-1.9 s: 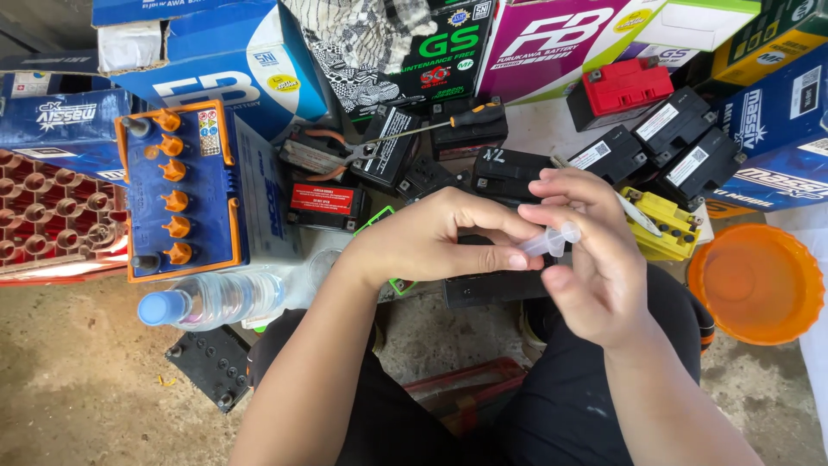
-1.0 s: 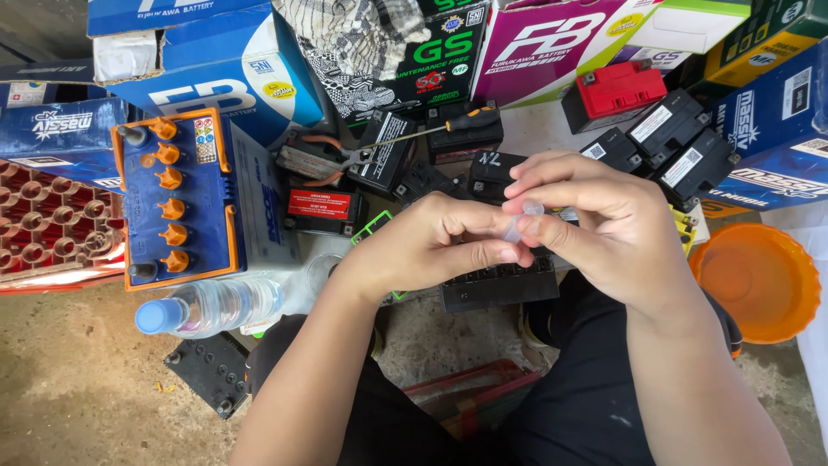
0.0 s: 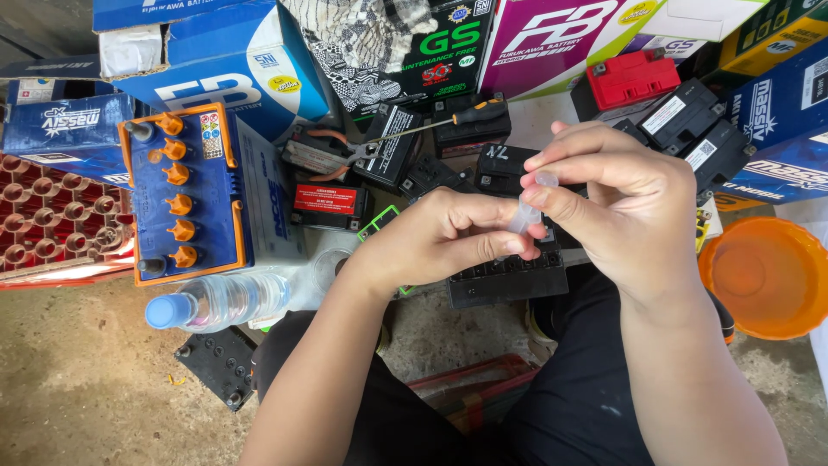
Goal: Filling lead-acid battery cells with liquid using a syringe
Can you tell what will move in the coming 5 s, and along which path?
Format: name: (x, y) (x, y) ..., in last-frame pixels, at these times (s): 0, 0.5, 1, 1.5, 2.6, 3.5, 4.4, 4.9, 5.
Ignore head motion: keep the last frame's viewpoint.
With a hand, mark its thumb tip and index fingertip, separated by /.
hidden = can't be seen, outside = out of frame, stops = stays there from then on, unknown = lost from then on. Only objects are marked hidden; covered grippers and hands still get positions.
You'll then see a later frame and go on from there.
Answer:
right hand: (530, 200)/(539, 177) (532, 189)/(544, 167) (527, 178)/(536, 156) (529, 169)/(540, 150) (534, 157)/(551, 138) (538, 146)/(556, 124) stops

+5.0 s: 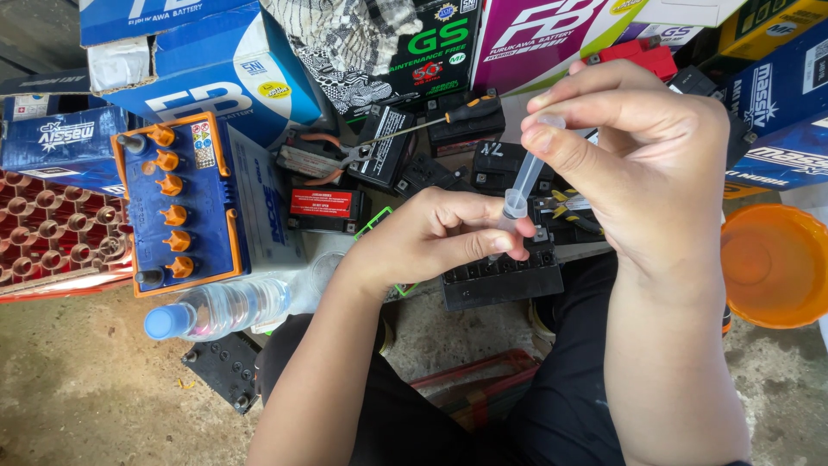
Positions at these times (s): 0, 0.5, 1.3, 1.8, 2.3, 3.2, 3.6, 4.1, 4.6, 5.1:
clear plastic syringe: (515, 202) (516, 203) (520, 203) (521, 211) (520, 229) (317, 291) (278, 278) (278, 272) (283, 272) (288, 270)
left hand: (505, 246)/(526, 235) (507, 248)/(529, 235) (501, 259)/(533, 230) (502, 264)/(534, 236) (484, 259)/(520, 234) (324, 315)/(330, 285) (314, 288)/(311, 266) (322, 271)/(296, 281) (321, 273)/(301, 278) (321, 274)/(308, 276)
right hand: (528, 141)/(546, 120) (529, 140)/(547, 119) (535, 136)/(555, 119) (535, 160)/(547, 136) (544, 207)/(548, 166) (320, 307)/(303, 279) (272, 283)/(263, 255) (300, 273)/(253, 264) (311, 273)/(257, 270) (324, 267)/(266, 271)

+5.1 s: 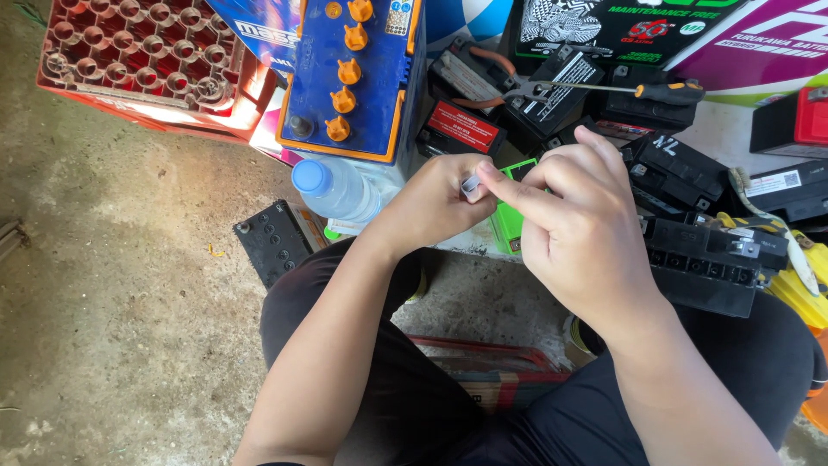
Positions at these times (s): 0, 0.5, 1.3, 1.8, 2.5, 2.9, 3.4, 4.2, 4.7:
clear plastic syringe: (472, 186) (474, 185) (475, 186) (484, 178) (789, 182) outside (809, 215) (774, 270) (767, 268)
left hand: (487, 205)/(478, 201) (490, 203)/(476, 200) (494, 201)/(479, 199) (503, 205)/(497, 190) (777, 249)/outside (823, 271)/outside (800, 270)/outside (748, 294)/(797, 276) (745, 288)/(780, 277)
right hand: (529, 198)/(476, 176) (532, 200)/(478, 177) (529, 206)/(477, 179) (534, 195)/(494, 169) outside outside outside (789, 299)/(805, 265) (760, 289)/(776, 255)

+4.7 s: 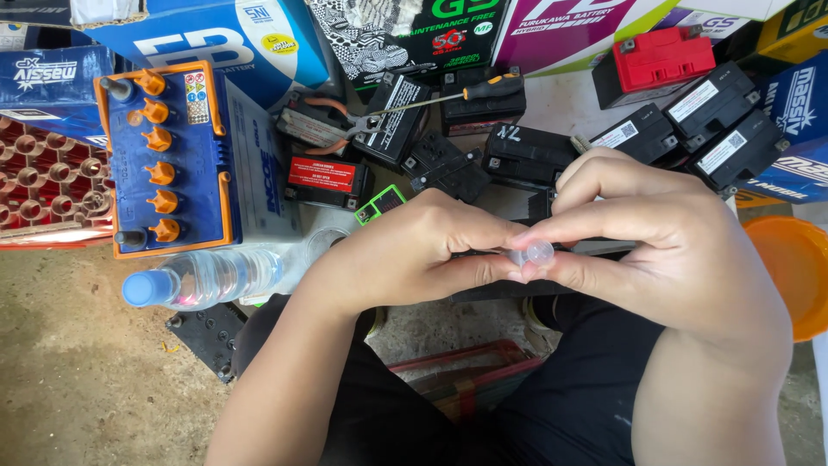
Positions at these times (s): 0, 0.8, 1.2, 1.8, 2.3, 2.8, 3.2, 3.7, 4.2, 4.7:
clear plastic syringe: (528, 255) (530, 241) (531, 241) (532, 238) (535, 236) (539, 234) (542, 233) stops
left hand: (512, 280)/(535, 262) (513, 272)/(538, 252) (513, 269)/(541, 248) (518, 272)/(541, 249) (520, 273)/(547, 248) (521, 273)/(549, 246) stops
right hand: (536, 272)/(529, 242) (529, 252)/(540, 223) (530, 250)/(543, 217) (534, 245)/(550, 208) (543, 240)/(559, 206) (553, 237)/(570, 202) (554, 235)/(571, 200) (560, 229)/(578, 194) (558, 220)/(581, 190) (556, 215)/(583, 185)

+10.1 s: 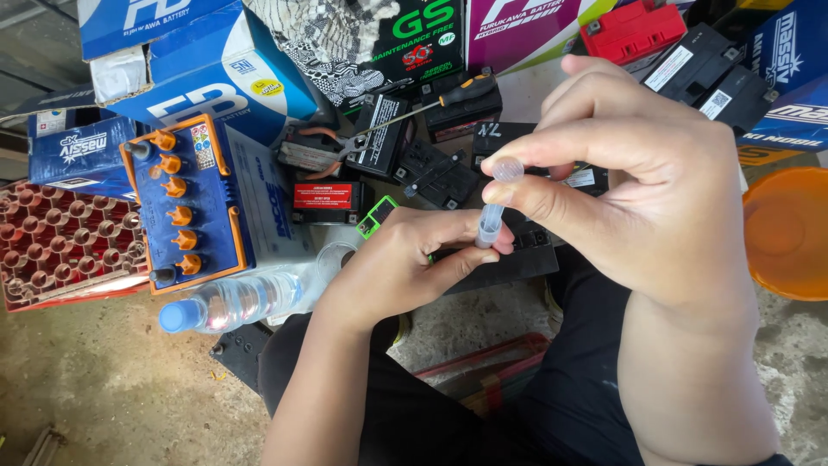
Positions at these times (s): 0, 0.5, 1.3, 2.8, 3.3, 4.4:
clear plastic syringe: (490, 220) (490, 221) (489, 219) (489, 225) (492, 218) (431, 334)
left hand: (487, 261)/(503, 240) (487, 259)/(503, 238) (485, 259)/(502, 237) (484, 261)/(499, 245) (468, 248)/(505, 233) (354, 349)/(404, 307)
right hand: (489, 198)/(503, 166) (490, 204)/(504, 172) (489, 200)/(506, 169) (485, 207)/(501, 184) (496, 191)/(512, 167) (487, 374)/(499, 363)

